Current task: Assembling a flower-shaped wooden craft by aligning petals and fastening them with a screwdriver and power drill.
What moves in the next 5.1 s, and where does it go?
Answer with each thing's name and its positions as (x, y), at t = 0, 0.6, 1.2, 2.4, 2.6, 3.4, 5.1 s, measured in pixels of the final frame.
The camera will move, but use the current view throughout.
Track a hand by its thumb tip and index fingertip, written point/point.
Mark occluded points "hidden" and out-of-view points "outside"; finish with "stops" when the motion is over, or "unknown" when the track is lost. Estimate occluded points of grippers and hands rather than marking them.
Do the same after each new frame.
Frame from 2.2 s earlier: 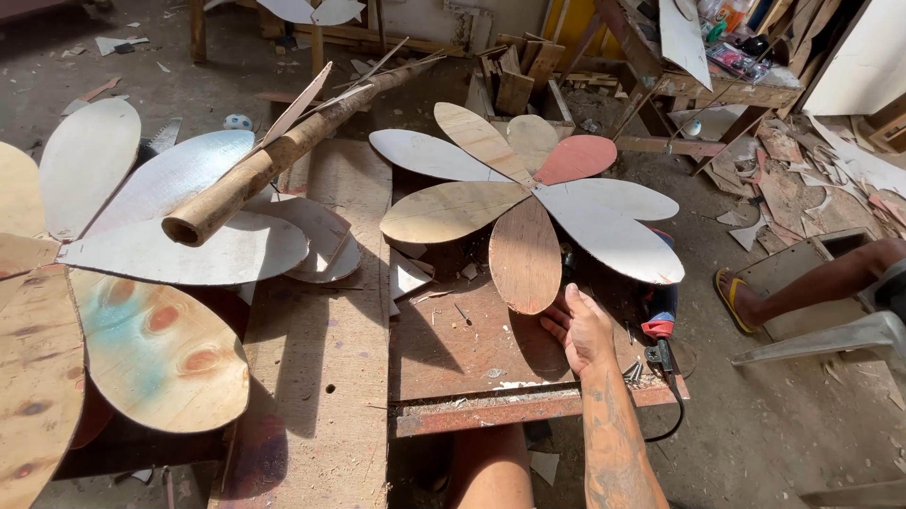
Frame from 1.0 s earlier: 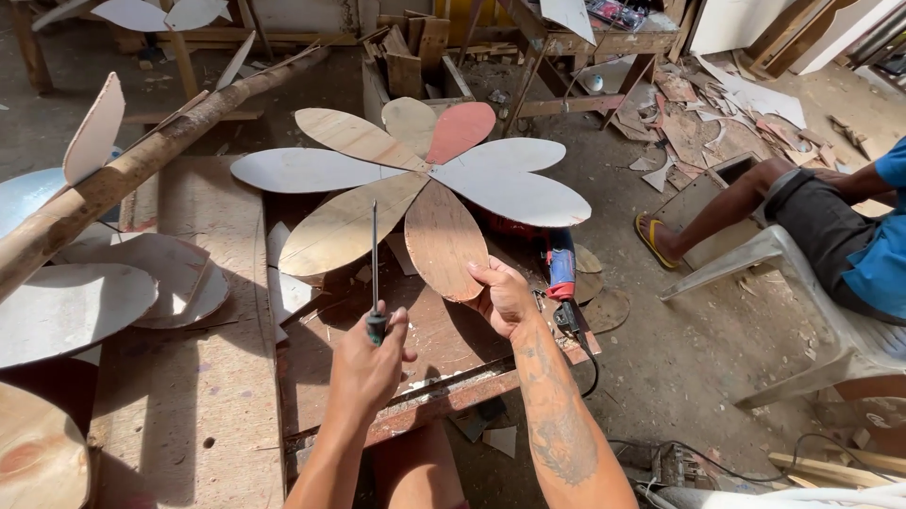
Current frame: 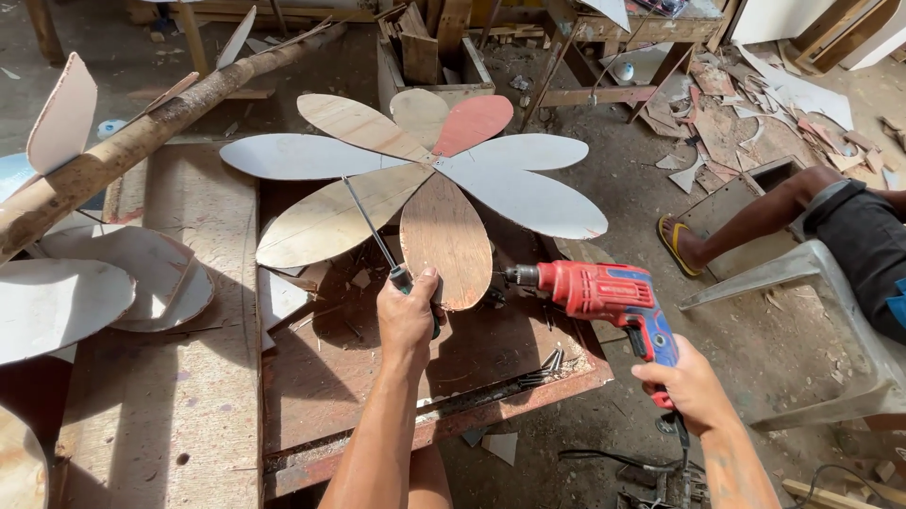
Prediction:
wooden flower with blue-stained petals: (21, 318) (21, 318) (21, 318) (21, 318) (21, 318) outside (135, 444)
green-handled screwdriver: (391, 262) (382, 275) (372, 282) outside outside outside hidden
red and blue power drill: (609, 300) (624, 330) (578, 303) (556, 302) stops
left hand: (431, 269)/(425, 285) (410, 294)/(378, 278) (381, 304)/(365, 279) outside outside outside unknown
right hand: (635, 371)/(649, 351) (634, 409)/(652, 398) (598, 379)/(612, 362) unknown

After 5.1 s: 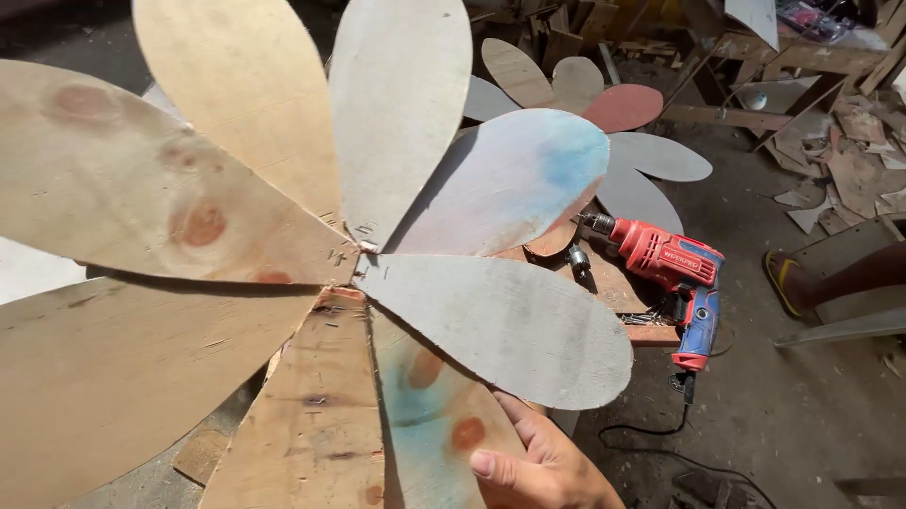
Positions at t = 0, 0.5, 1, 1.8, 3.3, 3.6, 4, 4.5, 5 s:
wooden flower with blue-stained petals: (357, 262) (515, 290) (459, 247) (455, 239) (464, 236) stops
knotty plywood petal: (309, 417) (445, 409) (410, 350) (434, 334) (428, 351) stops
green-handled screwdriver: hidden (250, 301) (236, 270) (242, 307) hidden (228, 388) (174, 359) (160, 377) (209, 384)
right hand: (477, 453)/(447, 392) (558, 436)/(556, 389) (509, 340)/(498, 315) (679, 282)/(730, 283) (665, 312)/(667, 314) (659, 305)/(657, 318) (674, 310)/(665, 322) (673, 312)/(668, 325) (662, 311)/(665, 320)

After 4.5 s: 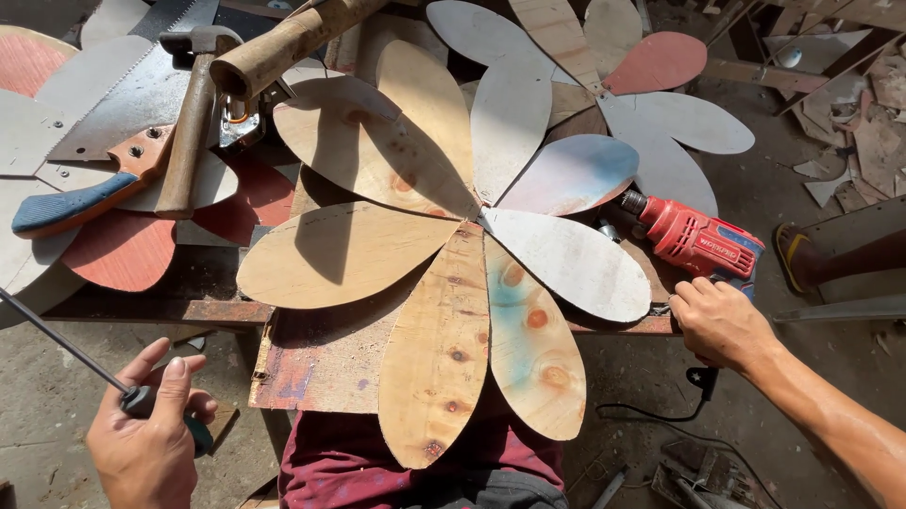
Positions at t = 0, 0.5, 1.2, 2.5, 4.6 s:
green-handled screwdriver: (125, 389) (185, 399) (208, 360) (319, 264) hidden
small dark screw: hidden hidden (686, 265) (536, 175) hidden
left hand: (178, 360)/(164, 344) (240, 379)/(226, 357) (257, 369)/(213, 327) (336, 306)/(303, 268) unknown
right hand: (700, 308)/(693, 321) (687, 305)/(690, 315) (680, 270)/(701, 253) (522, 176)/(526, 172) (655, 283)/(660, 267)

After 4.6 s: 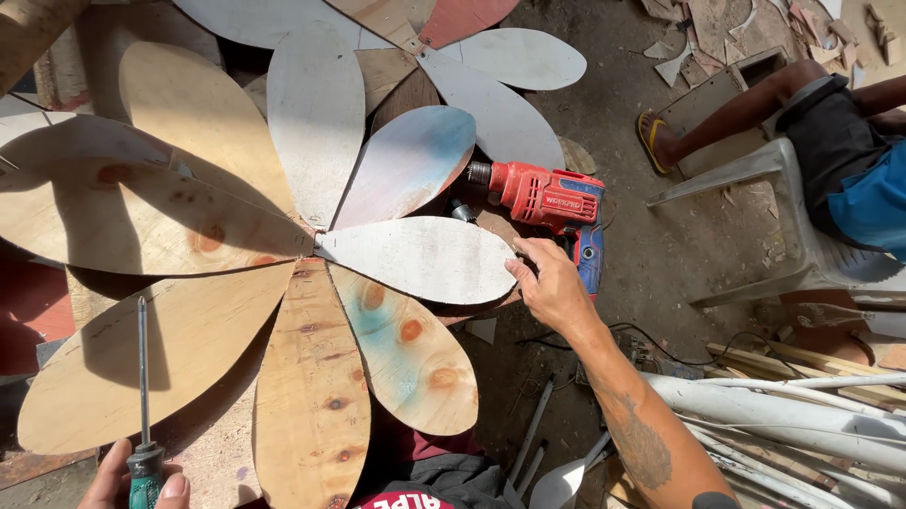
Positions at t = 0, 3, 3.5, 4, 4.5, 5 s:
wooden flower with blue-stained petals: (316, 243) (574, 133) outside (51, 286) (90, 290) (93, 284)
knotty plywood petal: (313, 396) (385, 254) outside (103, 464) (158, 458) (135, 462)
right hand: (511, 263)/(516, 240) (763, 212)/(753, 247) (488, 276)/(489, 243) (388, 285)/(390, 265) (390, 282)/(386, 264) (389, 267)/(380, 259)

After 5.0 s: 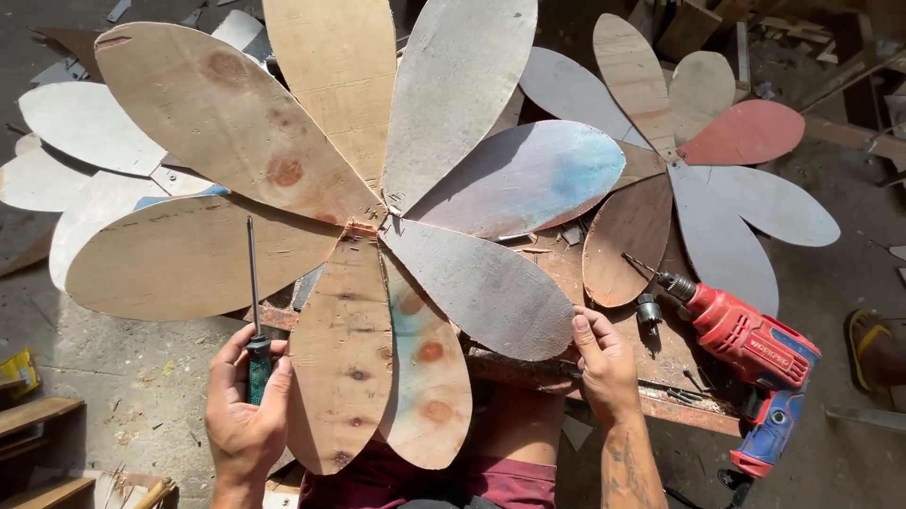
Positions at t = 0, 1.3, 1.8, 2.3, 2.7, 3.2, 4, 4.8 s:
right hand: (579, 321)/(567, 310) (568, 243)/(576, 226) (577, 240)/(573, 232) (575, 239)/(582, 253) (594, 224)/(600, 230) (613, 206)/(618, 220) (606, 228)/(607, 234) (597, 232)/(598, 240)

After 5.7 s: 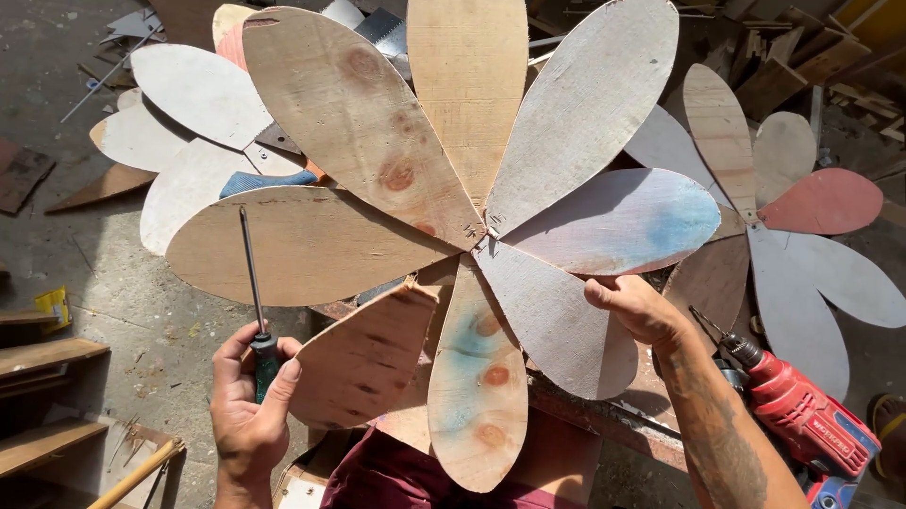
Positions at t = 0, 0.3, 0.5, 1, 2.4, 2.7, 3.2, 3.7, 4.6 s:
wooden flower with blue-stained petals: (484, 238) (474, 242) (471, 249) (513, 315) (604, 348) (593, 332) (594, 328) (597, 329) (574, 334)
knotty plywood petal: (365, 361) (331, 343) (282, 313) (339, 362) (483, 334) (448, 344) (477, 398) (439, 392) (367, 429)
green-handled screwdriver: (260, 325) (237, 298) (193, 313) (241, 308) (433, 254) (391, 263) (438, 313) (394, 314) (321, 348)
left hand: (293, 370)/(260, 330) (278, 335)/(216, 291) (243, 329)/(184, 306) (290, 338)/(250, 304) (447, 291)/(441, 255) (408, 301)/(400, 262) (445, 357)/(442, 314) (405, 357)/(399, 317) (340, 379)/(316, 342)
right hand: (583, 292)/(604, 296) (573, 291)/(567, 290) (570, 297)/(562, 300) (609, 401)/(594, 390) (680, 433)/(644, 423) (666, 415)/(646, 439) (668, 424)/(662, 439) (676, 435)/(663, 460) (646, 437)/(646, 474)

